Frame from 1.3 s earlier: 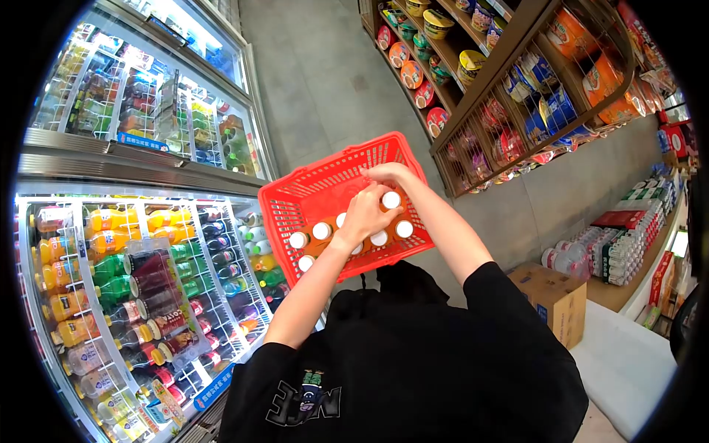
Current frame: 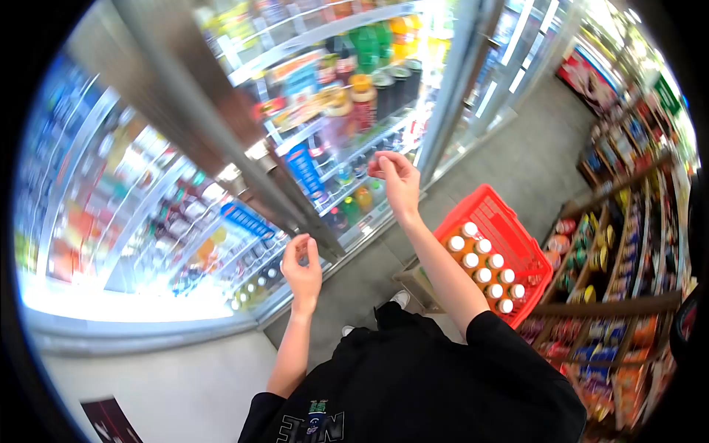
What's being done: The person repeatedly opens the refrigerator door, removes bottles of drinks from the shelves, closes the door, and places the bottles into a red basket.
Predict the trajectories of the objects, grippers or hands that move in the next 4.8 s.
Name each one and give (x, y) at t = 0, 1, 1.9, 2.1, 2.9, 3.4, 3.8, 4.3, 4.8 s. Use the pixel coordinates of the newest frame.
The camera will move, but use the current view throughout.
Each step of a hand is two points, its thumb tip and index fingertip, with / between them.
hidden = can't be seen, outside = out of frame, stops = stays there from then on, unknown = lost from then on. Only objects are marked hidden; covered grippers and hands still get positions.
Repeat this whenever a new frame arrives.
glass refrigerator door with metal frame: (155, 216) (102, 214) (99, 262) (122, 285) (189, 442) outside outside outside outside
left hand: (311, 241)/(307, 238) (296, 211)/(282, 217) (323, 279)/(317, 292) (323, 319)/(323, 323) outside outside outside (237, 435)/outside (172, 341)/(164, 341)
right hand: (382, 157)/(376, 154) (267, 177)/(283, 199) (295, 213)/(294, 191) (305, 267)/(299, 277) (312, 439)/(311, 438) outside (252, 414)/(233, 408) (225, 385)/(208, 377) (197, 324)/(189, 307)

